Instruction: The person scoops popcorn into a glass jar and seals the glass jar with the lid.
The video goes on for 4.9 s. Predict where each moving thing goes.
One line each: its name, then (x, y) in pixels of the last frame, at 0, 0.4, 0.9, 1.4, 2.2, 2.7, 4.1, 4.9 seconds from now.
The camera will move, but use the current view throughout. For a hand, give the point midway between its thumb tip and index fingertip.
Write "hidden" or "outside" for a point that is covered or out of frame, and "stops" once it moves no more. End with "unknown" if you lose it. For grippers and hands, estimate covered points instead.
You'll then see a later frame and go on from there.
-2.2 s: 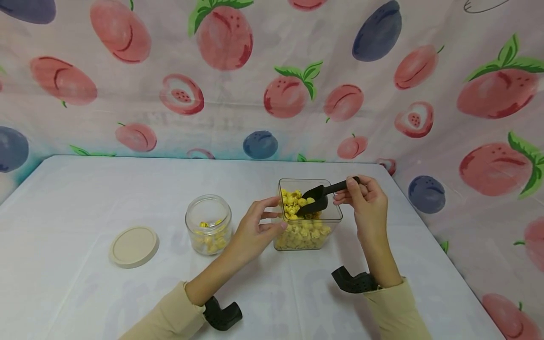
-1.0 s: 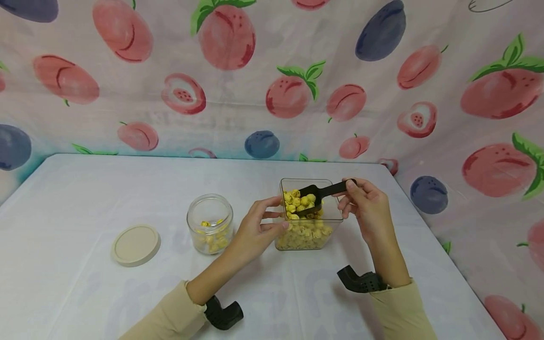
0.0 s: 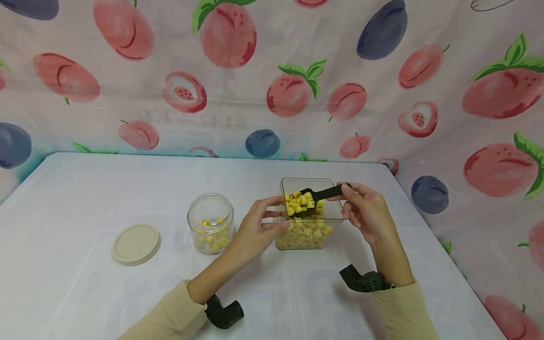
black plastic scoop: (317, 196) (318, 194) (322, 192) (323, 198) (326, 194) (324, 197) (323, 191) (327, 187)
right hand: (341, 186) (344, 184) (351, 182) (349, 186) (353, 186) (351, 187) (349, 185) (355, 183)

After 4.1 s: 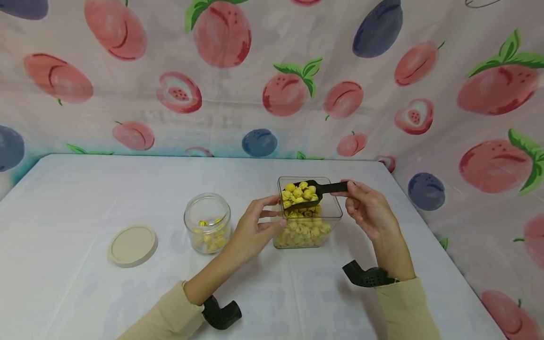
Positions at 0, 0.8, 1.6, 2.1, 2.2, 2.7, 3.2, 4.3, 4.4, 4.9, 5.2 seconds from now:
black plastic scoop: (320, 190) (324, 186) (322, 183) (316, 184) (315, 183) (307, 185) (298, 186) (274, 194) (273, 195) (263, 198) (257, 200)
left hand: (284, 209) (284, 208) (284, 209) (277, 211) (273, 212) (243, 211) (204, 208) (197, 215) stops
right hand: (346, 184) (352, 182) (352, 178) (348, 179) (347, 179) (338, 180) (329, 182) (308, 190) (305, 191) (295, 194) (289, 197)

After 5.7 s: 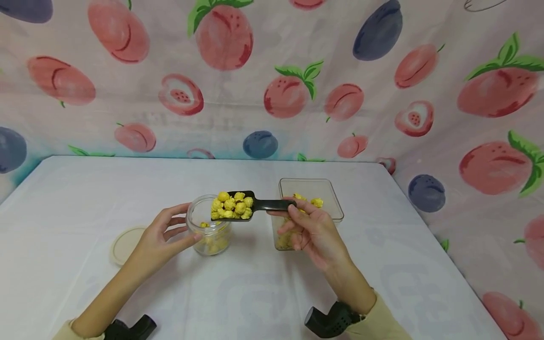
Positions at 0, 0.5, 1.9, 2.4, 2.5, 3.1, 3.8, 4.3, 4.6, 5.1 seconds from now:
black plastic scoop: (255, 205) (255, 204) (250, 202) (249, 201) (249, 201) (251, 200) (269, 192) (291, 181) (306, 174) (327, 169)
left hand: (200, 218) (200, 218) (199, 218) (199, 218) (199, 218) (200, 218) (199, 217) (195, 213) (211, 217) (259, 220)
right hand: (287, 201) (287, 202) (285, 199) (285, 197) (285, 196) (288, 195) (308, 185) (333, 175) (348, 171) (371, 167)

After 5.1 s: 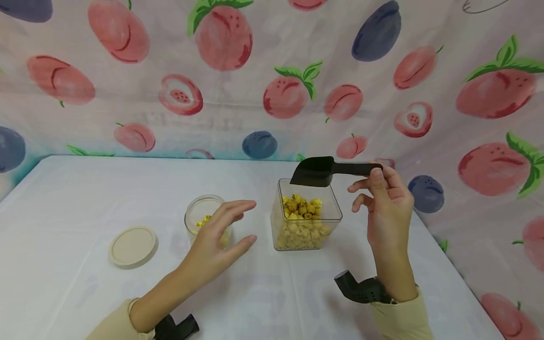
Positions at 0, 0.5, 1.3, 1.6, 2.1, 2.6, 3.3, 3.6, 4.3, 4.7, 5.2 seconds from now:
black plastic scoop: (326, 169) (337, 175) (332, 191) (327, 195) (321, 199) (323, 197) (321, 199) (322, 198) (323, 192) stops
left hand: (258, 220) (280, 211) (285, 208) stops
right hand: (370, 167) (375, 166) (348, 174) (336, 180) (326, 185) (335, 180) (325, 185) (326, 185) (344, 176) (351, 172) (354, 173)

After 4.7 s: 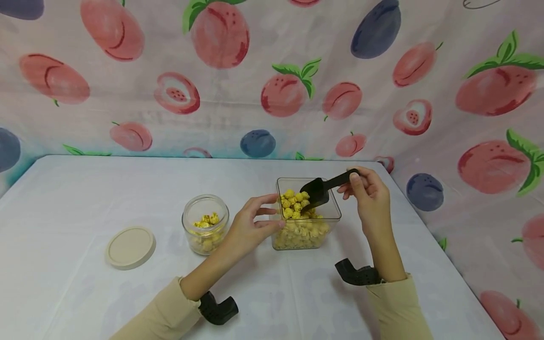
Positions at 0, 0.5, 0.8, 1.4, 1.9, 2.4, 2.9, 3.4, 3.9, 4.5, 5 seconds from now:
black plastic scoop: (321, 189) (321, 189) (319, 195) (318, 189) (314, 192) (308, 193) (311, 191) (306, 195) (310, 192) (305, 198) (308, 197)
right hand: (350, 171) (353, 172) (346, 176) (349, 174) (342, 176) (336, 178) (341, 176) (334, 180) (338, 178) (328, 183) (332, 181)

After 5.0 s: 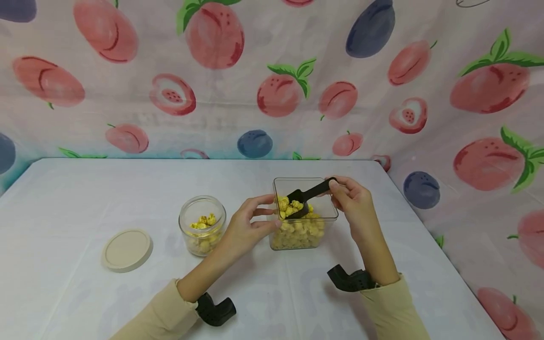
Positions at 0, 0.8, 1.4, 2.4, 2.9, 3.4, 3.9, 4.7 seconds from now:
black plastic scoop: (304, 196) (309, 191) (316, 189) (325, 184) (324, 181) (323, 180) (314, 182) (294, 185)
left hand: (280, 208) (280, 208) (280, 208) (280, 208) (280, 208) (277, 208) (264, 213) (213, 211)
right hand: (329, 181) (336, 179) (344, 178) (354, 177) (355, 174) (352, 173) (345, 175) (329, 178)

